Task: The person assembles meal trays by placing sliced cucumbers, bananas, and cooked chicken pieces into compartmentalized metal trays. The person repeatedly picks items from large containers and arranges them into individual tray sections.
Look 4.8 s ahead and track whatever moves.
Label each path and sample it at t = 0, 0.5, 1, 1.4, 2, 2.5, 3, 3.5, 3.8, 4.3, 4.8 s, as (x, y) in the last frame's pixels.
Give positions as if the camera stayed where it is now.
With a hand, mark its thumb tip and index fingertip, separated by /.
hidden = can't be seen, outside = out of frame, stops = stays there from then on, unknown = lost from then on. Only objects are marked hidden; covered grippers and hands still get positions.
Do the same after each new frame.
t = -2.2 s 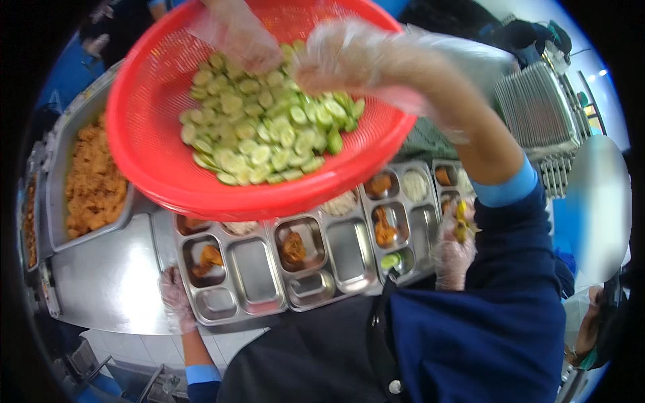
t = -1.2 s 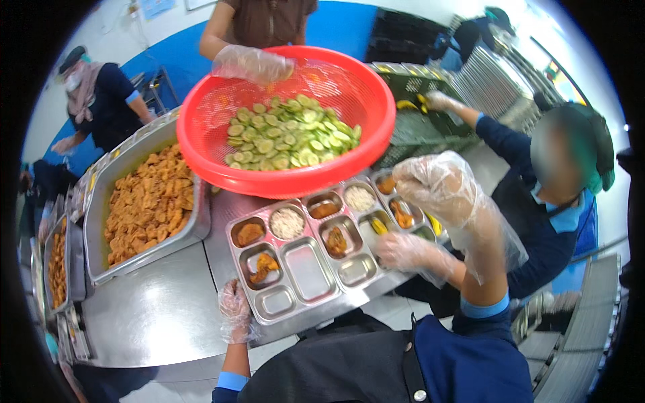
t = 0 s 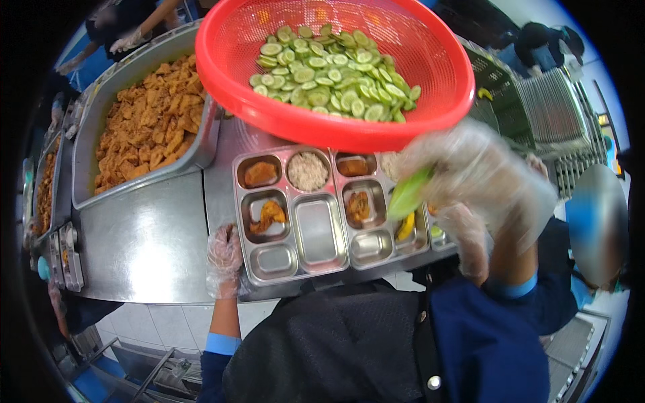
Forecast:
small bunch of cucumber slices: (408, 193) (353, 270) (377, 243) (373, 247) (373, 247) (373, 247) (373, 247) (373, 247) (373, 247) (373, 247) hidden
small bunch of cucumber slices: hidden hidden hidden hidden hidden (333, 84) (259, 239) (273, 257) stops
left hand: (234, 233)/(231, 226) (238, 228)/(237, 221) (239, 230)/(237, 224) (239, 234)/(237, 227) (238, 244)/(235, 236) (242, 234)/(237, 228) (229, 229)/(227, 220) (208, 358)/(204, 352) (223, 374)/(215, 372) (160, 353)/(161, 351) (125, 334)/(127, 333)
right hand: (418, 196)/(403, 184) (347, 276)/(345, 267) (387, 245)/(388, 234) (433, 127)/(423, 121) (353, 67)/(351, 63) (339, 78)/(338, 81) (277, 244)/(260, 233) (275, 265)/(261, 259) (188, 293)/(184, 288) (112, 225)/(110, 223) (137, 152)/(136, 148)

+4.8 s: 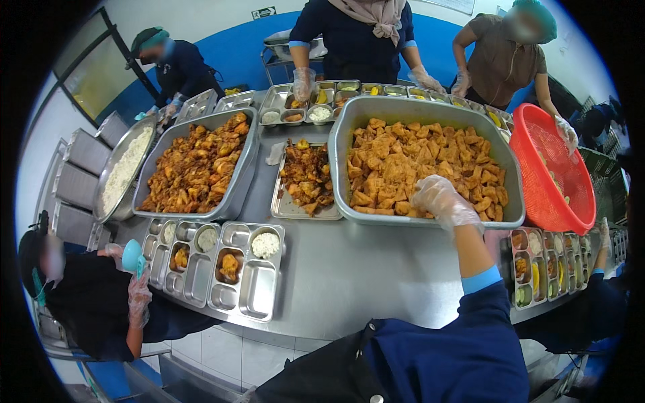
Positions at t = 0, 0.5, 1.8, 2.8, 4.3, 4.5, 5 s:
steel compartment meal tray: (247, 270) (247, 270) (247, 270) (247, 270) (247, 270) (247, 270) (325, 270)
steel compartment meal tray: (192, 262) (192, 262) (192, 262) (203, 265) (236, 277) (236, 277) (257, 274)
steel compartment meal tray: (158, 252) (158, 252) (158, 252) (158, 252) (157, 268) (162, 266) (189, 265)
fried tofu piece: hidden hidden (272, 227) (326, 221) stops
fried tofu piece: hidden hidden hidden hidden (200, 238) (216, 194) (216, 194)
fried tofu piece: hidden hidden hidden hidden hidden (241, 240) (256, 207)
left hand: (260, 379)/(259, 378) (247, 352)/(245, 350) (244, 367)/(240, 362) (184, 272)/(181, 261) (217, 292)/(211, 278) (194, 291)/(191, 281) (226, 283)/(230, 274)
right hand: (426, 200)/(420, 195) (382, 184)/(373, 178) (251, 228)/(256, 225) (378, 186)/(382, 179) (201, 236)/(201, 231) (213, 250)/(216, 238) (314, 309)/(324, 289)

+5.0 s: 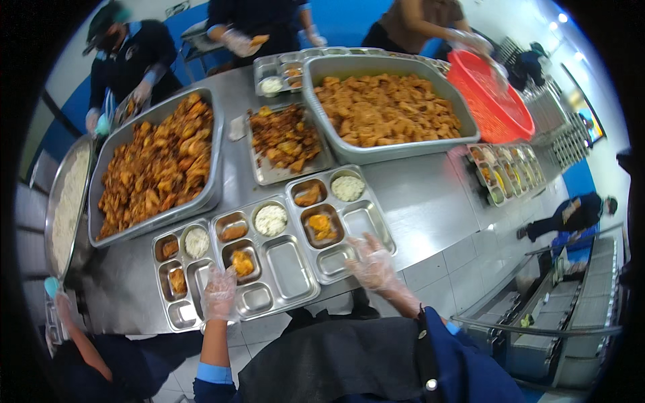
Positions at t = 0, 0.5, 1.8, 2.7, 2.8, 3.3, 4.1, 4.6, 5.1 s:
steel compartment meal tray: (340, 222) (363, 222) (332, 201) stops
steel compartment meal tray: (264, 257) (283, 261) (265, 212) (257, 213) stops
steel compartment meal tray: (187, 277) (207, 283) (208, 215) (193, 221) stops
stack of cucumber slices: hidden hidden hidden hidden hidden hidden (399, 91) (409, 36) (265, 198)
left hand: (227, 286)/(228, 274) (240, 281)/(235, 265) (243, 231)/(240, 220) (227, 236)/(224, 221) (225, 236)/(222, 222) (227, 237)/(214, 226) (221, 226)/(211, 221) (215, 222)/(203, 218) (249, 202)/(274, 183)
right hand: (348, 262)/(350, 239) (372, 266)/(374, 239) (447, 85)/(445, 77) (404, 77)/(412, 82) (399, 67)/(402, 72) (428, 134)/(430, 130) (401, 96)/(393, 92) (416, 32)/(411, 30) (268, 188)/(264, 172)

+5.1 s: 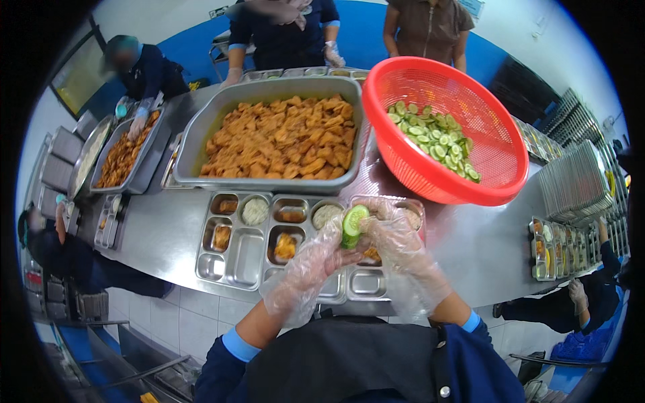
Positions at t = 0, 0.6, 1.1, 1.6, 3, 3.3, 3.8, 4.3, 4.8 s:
stack of cucumber slices: (354, 226) (319, 283) (323, 288) (354, 280) (368, 289) stops
cucumber slice: hidden hidden hidden (342, 268) (293, 289) (289, 293) stops
left hand: (335, 227)/(355, 217) (306, 277)/(326, 270) (314, 280)/(332, 272) (339, 274)/(349, 256) (279, 287)/(280, 276) (273, 279)/(269, 268) (324, 250)/(321, 240) (274, 274)/(271, 259) (207, 288)/(202, 284)
right hand: (357, 218)/(351, 203) (325, 282)/(333, 276) (338, 294)/(336, 286) (358, 285)/(355, 275) (467, 165)/(465, 163) (443, 155)/(444, 152) (436, 141)/(435, 137) (373, 231)/(372, 219) (465, 165)/(464, 162)

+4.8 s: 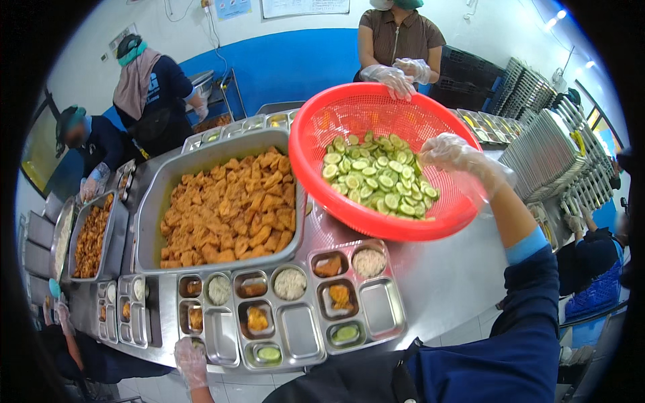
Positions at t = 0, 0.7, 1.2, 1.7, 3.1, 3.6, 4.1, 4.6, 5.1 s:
handful of cucumber slices: hidden hidden hidden hidden hidden hidden (319, 185) (305, 169) (320, 326)
left hand: (199, 349)/(194, 345) (199, 373)/(187, 358) (195, 370)/(185, 359) (202, 369)/(190, 355) (201, 368)/(189, 352) (195, 367)/(184, 352) (196, 361)/(188, 347) (201, 337)/(194, 331) (210, 356)/(207, 348)
right hand: (426, 165)/(424, 161) (368, 145)/(372, 145) (359, 147)/(360, 145) (345, 153)/(343, 144) (298, 108)/(305, 110) (323, 204)/(321, 199) (320, 193)/(315, 192) (334, 167)/(328, 168) (334, 324)/(332, 314)

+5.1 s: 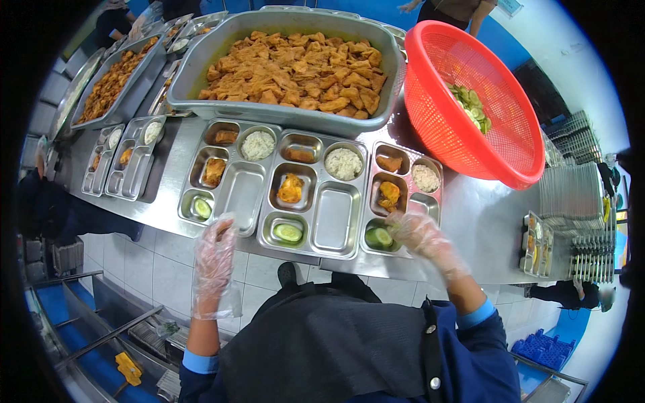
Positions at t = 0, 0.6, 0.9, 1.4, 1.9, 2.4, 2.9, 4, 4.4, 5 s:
steel compartment meal tray: (403, 199) (403, 199) (403, 199) (399, 196) (450, 217) (509, 236) (495, 254) stops
steel compartment meal tray: (313, 193) (313, 193) (313, 193) (308, 189) (377, 208) (462, 232) (452, 248) stops
steel compartment meal tray: (229, 176) (229, 176) (229, 176) (231, 173) (294, 193) (397, 218) (391, 221) (391, 253) stops
handful of cucumber slices: (388, 230) (287, 222) (191, 204) (366, 256) stops
pale cucumber slice: hidden hidden hidden hidden hidden hidden (364, 253) (396, 344) outside hidden
left hand: (232, 232)/(230, 222) (190, 276)/(189, 271) (185, 278)/(183, 272) (205, 182)/(204, 159) (259, 197)/(259, 176) (355, 219)/(364, 201) (356, 223)/(349, 203) (356, 225)/(356, 203) (355, 229)/(355, 206) (340, 248)/(340, 228)
right hand: (390, 235)/(389, 225) (290, 221)/(289, 213) (207, 201)/(208, 196) (340, 224)/(374, 199) (409, 259)/(429, 231) (480, 268)/(497, 246) (364, 280)/(365, 268) (394, 350)/(394, 347) outside (524, 296)/(524, 289)

